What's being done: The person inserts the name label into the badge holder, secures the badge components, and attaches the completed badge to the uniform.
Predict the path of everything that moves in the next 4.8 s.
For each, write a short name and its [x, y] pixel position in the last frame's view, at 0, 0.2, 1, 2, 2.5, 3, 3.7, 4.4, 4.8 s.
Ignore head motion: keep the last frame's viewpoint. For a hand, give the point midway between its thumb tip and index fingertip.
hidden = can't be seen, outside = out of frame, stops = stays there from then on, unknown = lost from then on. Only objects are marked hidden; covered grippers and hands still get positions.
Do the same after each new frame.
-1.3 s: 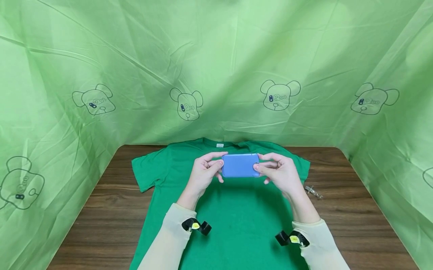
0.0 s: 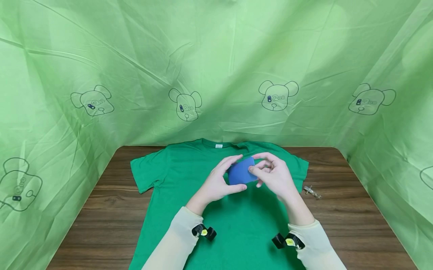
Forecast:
metal badge clip: [312, 192] [312, 192] [312, 192] [306, 171] [290, 160] [284, 157] [266, 160] [264, 161] [263, 162]
right hand: [250, 164] [251, 164] [308, 176] [304, 172] [291, 159] [283, 156] [264, 159] [261, 160] [260, 161]

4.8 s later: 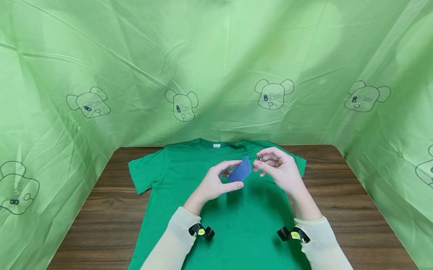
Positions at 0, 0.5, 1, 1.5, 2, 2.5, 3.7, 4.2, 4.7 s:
blue badge holder: [239, 171] [240, 173] [238, 173] [239, 174] [239, 175] [242, 180] stops
metal badge clip: [258, 160] [258, 160] [257, 160] [257, 159] [254, 160] [250, 161] stops
right hand: [256, 160] [256, 159] [256, 159] [256, 157] [253, 158] [249, 157] [247, 163] stops

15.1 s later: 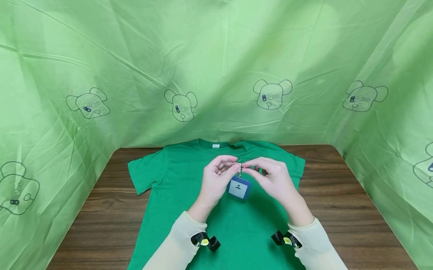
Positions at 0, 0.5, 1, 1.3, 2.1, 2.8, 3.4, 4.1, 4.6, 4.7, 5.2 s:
blue badge holder: [239, 188] [243, 188] [243, 187] [244, 187] [236, 197] [235, 191] [234, 178] [240, 178] stops
metal badge clip: [241, 167] [241, 167] [241, 165] [242, 165] [236, 170] [234, 164] [232, 154] [240, 155] stops
left hand: [237, 164] [240, 166] [240, 167] [242, 167] [236, 171] [235, 165] [233, 154] [240, 155] [239, 155] [240, 153] [242, 154]
right hand: [243, 171] [244, 171] [245, 169] [244, 170] [258, 166] [256, 162] [249, 156] stops

